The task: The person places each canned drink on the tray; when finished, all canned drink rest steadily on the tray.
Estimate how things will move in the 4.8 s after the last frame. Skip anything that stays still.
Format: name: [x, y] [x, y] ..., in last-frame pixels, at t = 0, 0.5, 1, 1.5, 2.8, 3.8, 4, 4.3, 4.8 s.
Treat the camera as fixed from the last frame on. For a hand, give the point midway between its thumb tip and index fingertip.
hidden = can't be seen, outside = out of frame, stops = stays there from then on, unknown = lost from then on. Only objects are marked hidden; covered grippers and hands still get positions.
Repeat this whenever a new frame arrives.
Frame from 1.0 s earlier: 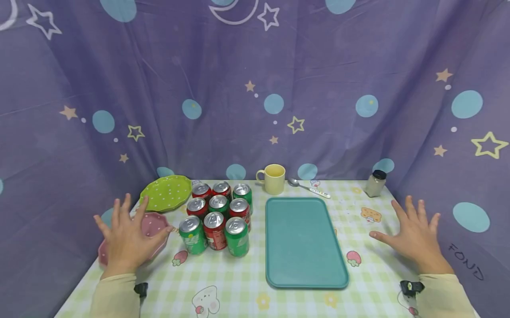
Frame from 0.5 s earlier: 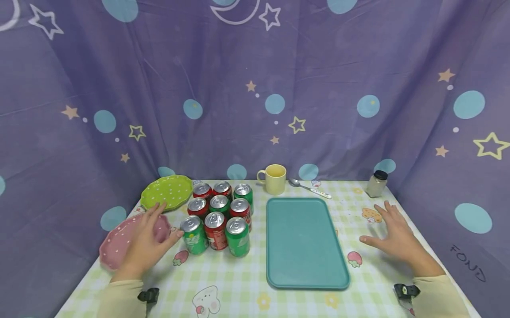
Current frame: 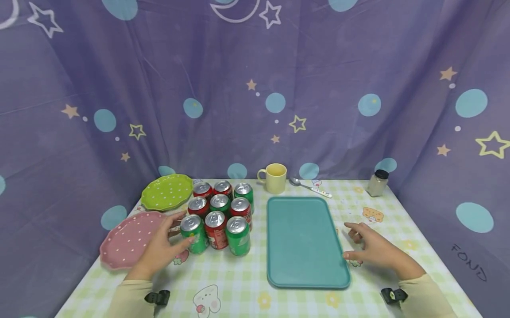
green soda can: [194, 233] [194, 233] [194, 233] [192, 234] [210, 193] [306, 203] [308, 203] [313, 203] [319, 202]
left hand: [185, 224] [189, 228] [190, 229] [189, 230] [202, 188] [302, 196] [304, 197] [309, 196] [314, 194]
right hand: [338, 238] [335, 252] [337, 253] stops

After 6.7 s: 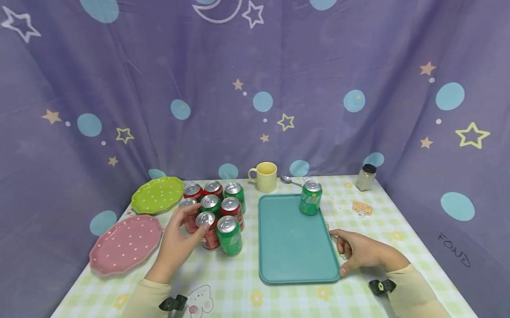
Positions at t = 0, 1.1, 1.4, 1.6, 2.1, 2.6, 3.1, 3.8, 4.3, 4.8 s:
red cola can: [208, 231] [207, 230] [204, 227] [198, 221] [214, 199] [267, 194] [286, 197] [292, 197] stops
left hand: [199, 214] [203, 225] [199, 223] [191, 217] [208, 197] [262, 188] [282, 191] [288, 192] [287, 190] [285, 188]

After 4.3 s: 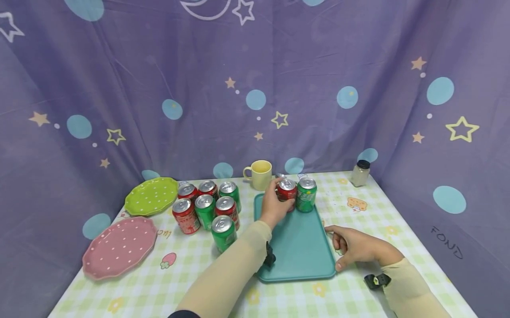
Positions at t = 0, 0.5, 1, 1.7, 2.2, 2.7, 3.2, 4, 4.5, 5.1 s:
green soda can: [224, 233] [224, 233] [224, 234] [224, 236] [224, 235] [224, 235] [222, 234] [231, 219] [253, 203] [265, 199]
left hand: [282, 188] [280, 186] [250, 199] [220, 226] [220, 228] [220, 229] [218, 228] [225, 213] [248, 196] [260, 192]

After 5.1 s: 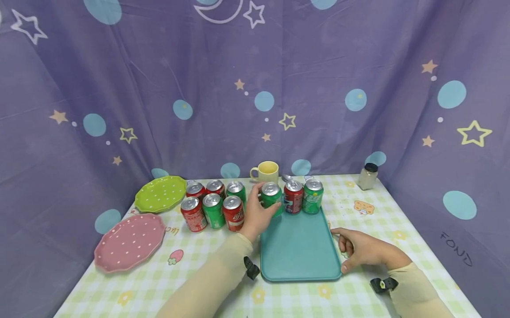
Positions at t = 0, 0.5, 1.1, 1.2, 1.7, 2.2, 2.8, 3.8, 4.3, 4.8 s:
red cola can: [194, 215] [194, 215] [194, 215] [194, 215] [194, 215] [194, 215] [193, 214] [185, 210] [190, 193] [264, 197]
left hand: [267, 192] [270, 189] [269, 189] [269, 189] [259, 181] [199, 191] [184, 207] [179, 207] [184, 192] [259, 196]

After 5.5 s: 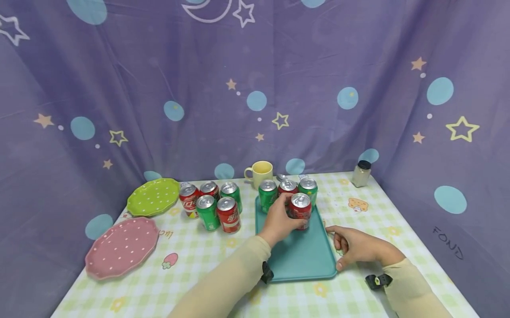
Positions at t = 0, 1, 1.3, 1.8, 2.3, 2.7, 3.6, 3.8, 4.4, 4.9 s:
red cola can: [300, 211] [312, 210] stops
green soda can: [208, 213] [208, 213] [208, 213] [208, 213] [208, 213] [208, 213] [200, 207] [195, 201] [239, 196] [280, 208]
left hand: [295, 208] [304, 206] [304, 206] [271, 200] [200, 200] [202, 207] [193, 204] [188, 197] [234, 194] [274, 204]

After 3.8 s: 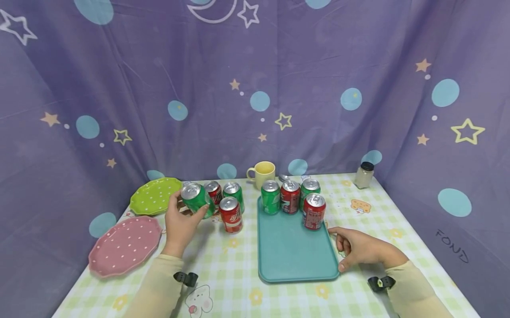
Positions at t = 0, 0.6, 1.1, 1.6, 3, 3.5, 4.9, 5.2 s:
green soda can: [198, 201] [242, 196] [282, 209] [291, 215] stops
red cola can: [231, 215] [231, 215] [231, 215] [231, 215] hidden [230, 214] [258, 212] [269, 212]
left hand: [191, 197] [237, 194] [277, 205] [285, 209] [248, 199] [225, 210] [252, 208] [263, 208]

